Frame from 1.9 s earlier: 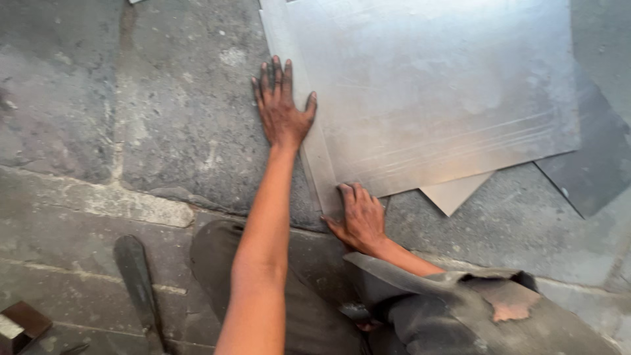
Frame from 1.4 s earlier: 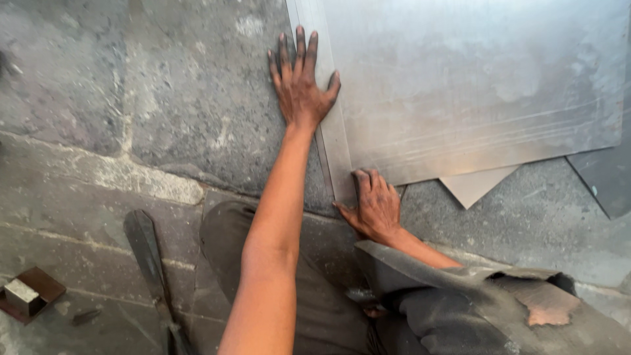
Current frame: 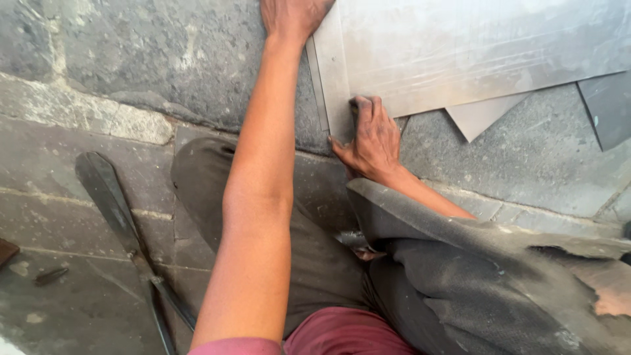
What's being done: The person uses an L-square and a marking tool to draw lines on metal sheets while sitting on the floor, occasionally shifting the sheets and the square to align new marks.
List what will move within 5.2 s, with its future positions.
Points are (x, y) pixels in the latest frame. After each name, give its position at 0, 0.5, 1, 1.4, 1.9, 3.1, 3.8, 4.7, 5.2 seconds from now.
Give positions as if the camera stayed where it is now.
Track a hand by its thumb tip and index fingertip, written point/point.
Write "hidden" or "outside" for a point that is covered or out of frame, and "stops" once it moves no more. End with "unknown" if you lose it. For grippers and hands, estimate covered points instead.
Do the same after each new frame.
steel L-square ruler: (328, 44) outside outside outside outside outside outside outside outside
small yellow marking tool: hidden outside outside (354, 42) (365, 98) (329, 108) (328, 108) (340, 27) outside
right hand: (334, 138)/(357, 99) outside outside (357, 50)/(346, 30) (375, 108)/(365, 91) (315, 140)/(336, 98) (315, 140)/(336, 99) unknown

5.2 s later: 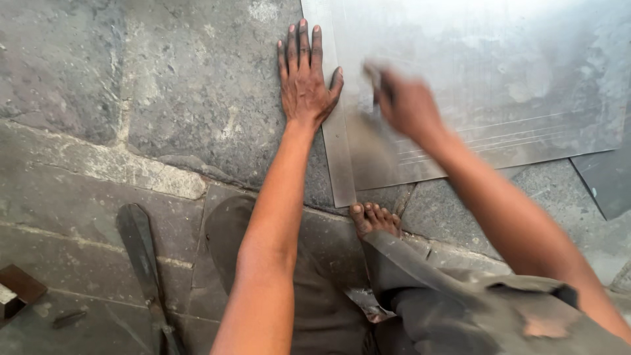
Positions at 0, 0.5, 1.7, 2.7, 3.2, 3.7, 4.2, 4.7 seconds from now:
steel L-square ruler: (328, 54) (333, 59) (321, 66) (325, 72) (324, 63) (326, 60) (326, 67) (320, 62)
small yellow marking tool: (374, 77) hidden (346, 179) (345, 180) (371, 33) (366, 107) (362, 172) (341, 168)
left hand: (337, 71)/(313, 29) (338, 74)/(318, 33) (331, 77)/(310, 36) (333, 77)/(313, 40) (331, 76)/(314, 33) (323, 70)/(315, 33) (337, 71)/(314, 31) (331, 74)/(304, 35)

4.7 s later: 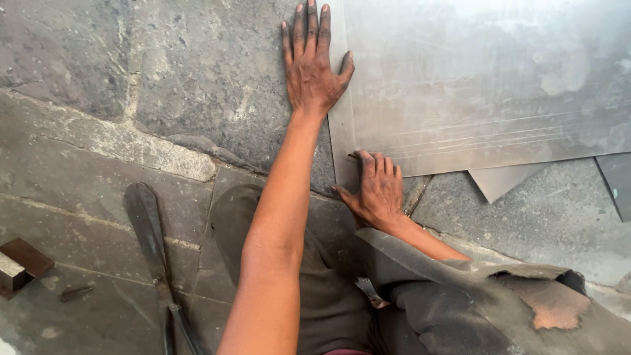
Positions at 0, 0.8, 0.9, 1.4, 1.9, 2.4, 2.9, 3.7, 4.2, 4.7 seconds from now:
steel L-square ruler: (338, 39) (341, 42) (341, 41) (342, 36) (341, 27) (339, 27) (335, 32) (344, 35) (337, 30) (332, 20)
small yellow marking tool: (354, 156) (353, 157) (353, 157) (396, 63) (382, 82) (369, 100) (343, 165) (332, 172) (348, 163) outside
left hand: (348, 52)/(323, 7) (346, 55)/(330, 6) (347, 55)/(330, 7) (348, 52)/(329, 4) (343, 46)/(333, 3) (340, 38)/outside (344, 41)/outside (341, 48)/outside (339, 45)/outside (336, 40)/outside
right hand: (337, 188)/(361, 149) (336, 188)/(360, 150) (336, 188)/(360, 150) (398, 64)/(390, 57) (365, 6)/outside (375, 120)/(366, 101) (339, 177)/(364, 151) (351, 177)/(344, 164) (366, 171)/(358, 155) (389, 8)/outside

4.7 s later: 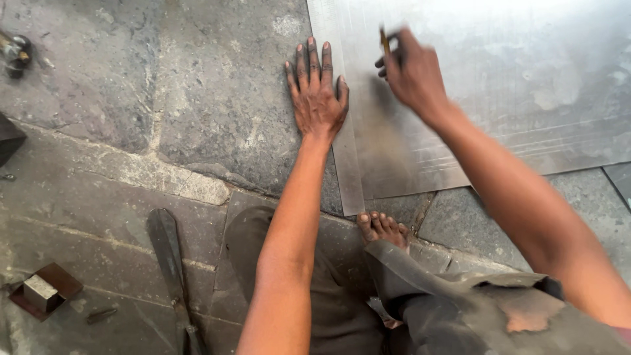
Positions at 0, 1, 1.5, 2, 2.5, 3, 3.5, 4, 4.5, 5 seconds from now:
steel L-square ruler: (337, 67) (323, 98) (344, 108) (344, 108) (344, 108) (344, 108) (344, 108) (307, 66) (343, 119) (349, 140)
small yellow marking tool: (385, 41) (476, 207) (459, 206) (560, 183) hidden hidden hidden hidden hidden hidden
large rectangular metal sheet: (483, 59) (483, 59) (547, 77) outside outside stops
L-shaped metal sheet: (620, 182) (620, 182) (620, 182) (620, 182) outside outside (556, 98) (507, 52) (502, 80) (519, 104)
left hand: (341, 81)/(324, 43) (325, 100)/(304, 72) (368, 171)/(346, 164) (414, 97)/(398, 81) (483, 182)/(464, 167) (500, 224)/(501, 202) (353, 164)/(377, 148) (304, 173)/(264, 154) (337, 188)/(295, 170) (276, 266)/(248, 268)
right hand: (386, 52)/(387, 44) (475, 213)/(479, 184) (470, 183)/(457, 184) (545, 184)/(572, 168) (519, 234)/(508, 230) (527, 205)/(527, 184) (457, 233)/(460, 215) (527, 156)/(543, 147) (522, 158)/(520, 159) (516, 180)/(530, 162)

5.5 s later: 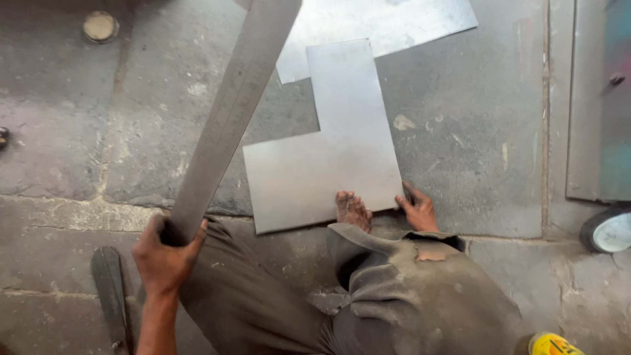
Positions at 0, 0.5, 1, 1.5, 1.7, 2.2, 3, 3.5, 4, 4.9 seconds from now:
steel L-square ruler: (235, 104) (259, 108) (275, 76) (280, 77) (285, 79) (283, 78) (280, 77) (285, 76) (283, 75) (281, 80)
small yellow marking tool: hidden (441, 195) (403, 116) (390, 100) (385, 100) (376, 96) (375, 98) (361, 130) (363, 134) (379, 102)
L-shaped metal sheet: (343, 146) (333, 163) stops
left hand: (208, 222)/(180, 223) (265, 130)/(238, 118) (271, 103)/(253, 91) (275, 108)/(256, 94) (277, 109)/(257, 93) (275, 110)/(257, 94) (275, 109)/(258, 94) (277, 106)/(261, 92) (276, 107)/(259, 95) (277, 112)/(258, 98)
right hand: (398, 196)/(404, 182) (437, 197)/(436, 187) (400, 118)/(396, 112) (383, 100)/(384, 94) (378, 102)/(381, 95) (380, 94)/(379, 96) (378, 102)/(378, 103) (359, 135)/(359, 127) (360, 139)/(360, 130) (374, 104)/(376, 99)

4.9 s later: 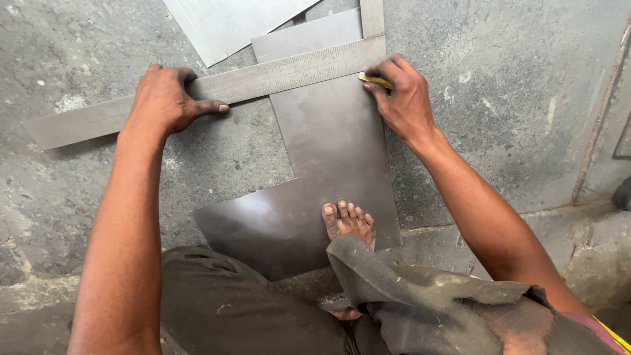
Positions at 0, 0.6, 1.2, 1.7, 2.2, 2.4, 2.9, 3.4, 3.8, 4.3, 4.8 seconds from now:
steel L-square ruler: (223, 88) (221, 87) (221, 85) (221, 78) (190, 100) (190, 98) (195, 107) stops
small yellow marking tool: (376, 80) (390, 82) (373, 77) (374, 124) (382, 73) (371, 69) (343, 136) (295, 102) (300, 114) (299, 103) (304, 108)
left hand: (229, 116)/(193, 90) (228, 114)/(193, 92) (229, 114)/(193, 89) (228, 109)/(192, 80) (197, 129)/(160, 96) (197, 128)/(161, 94) (204, 132)/(168, 104) (203, 129)/(168, 103) stops
right hand: (368, 82)/(370, 76) (379, 82)/(381, 75) (366, 78)/(368, 75) (375, 120)/(374, 112) (371, 77)/(372, 68) (373, 71)/(374, 71) (335, 139)/(336, 128) (290, 106)/(289, 97) (306, 123)/(308, 123) (293, 107)/(292, 99) (296, 112)/(295, 102)

